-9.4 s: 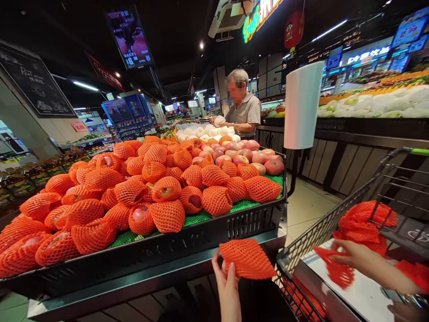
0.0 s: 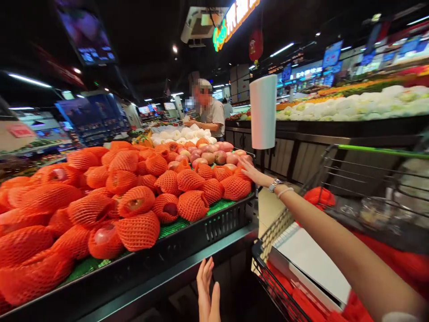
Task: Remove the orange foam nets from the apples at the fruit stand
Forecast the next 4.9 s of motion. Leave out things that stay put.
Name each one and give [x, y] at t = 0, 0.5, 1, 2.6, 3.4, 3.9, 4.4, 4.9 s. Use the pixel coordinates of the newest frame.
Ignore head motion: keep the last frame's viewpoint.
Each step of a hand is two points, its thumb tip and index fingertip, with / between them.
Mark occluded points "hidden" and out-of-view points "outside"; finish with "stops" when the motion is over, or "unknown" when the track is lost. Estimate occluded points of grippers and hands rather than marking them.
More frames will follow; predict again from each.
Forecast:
orange foam net: hidden hidden [288, 233] [210, 274] [200, 279] [202, 277] [204, 275] [210, 292]
red apple: hidden hidden hidden hidden [229, 165] [225, 165] [235, 181] [223, 254]
left hand: [210, 281]/[203, 263] [202, 277]/[201, 265] [214, 282]/[215, 272] [213, 286]/[208, 277] [204, 290]/[193, 280] unknown

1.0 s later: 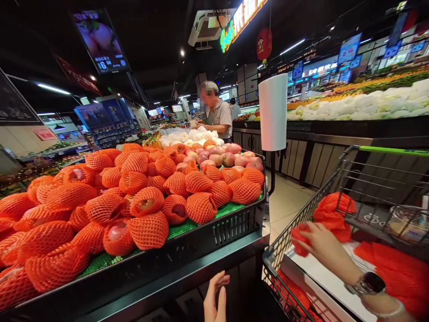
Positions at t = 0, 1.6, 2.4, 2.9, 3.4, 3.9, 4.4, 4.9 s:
orange foam net: [301, 239] [218, 276] [207, 281] [209, 279] [211, 276] [217, 295] [221, 295] [225, 304]
red apple: hidden hidden [237, 167] [233, 166] [244, 183] [232, 256] [225, 271] [232, 288]
left hand: [222, 285]/[223, 275] [221, 289]/[216, 279] [211, 292]/[201, 281] unknown
right hand: [291, 234]/[295, 238] [253, 186]/[249, 187] unknown

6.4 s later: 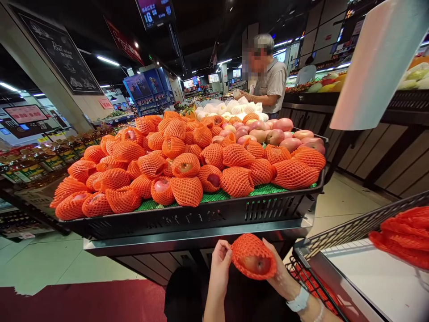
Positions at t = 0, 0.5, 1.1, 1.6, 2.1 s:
orange foam net: [253, 254] [249, 255] [246, 248] [250, 247] [253, 253]
red apple: [254, 260] [249, 253] [247, 252] [253, 253] [254, 256]
left hand: [232, 247]/[230, 251] [259, 273]/[225, 233] [236, 258]/[239, 239] [251, 266]/[236, 239] [248, 255]/[240, 240]
right hand: [263, 241]/[248, 240] [260, 236]/[252, 255] [250, 267]/[246, 240] [258, 257]/[252, 235] [267, 246]/[255, 241]

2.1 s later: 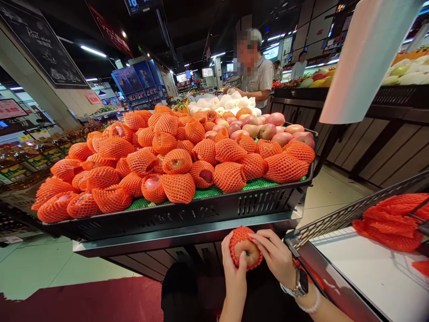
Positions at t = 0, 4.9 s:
left hand: [240, 249]/[232, 235] [255, 273]/[246, 256]
right hand: [258, 240]/[247, 235] [261, 275]/[254, 255]

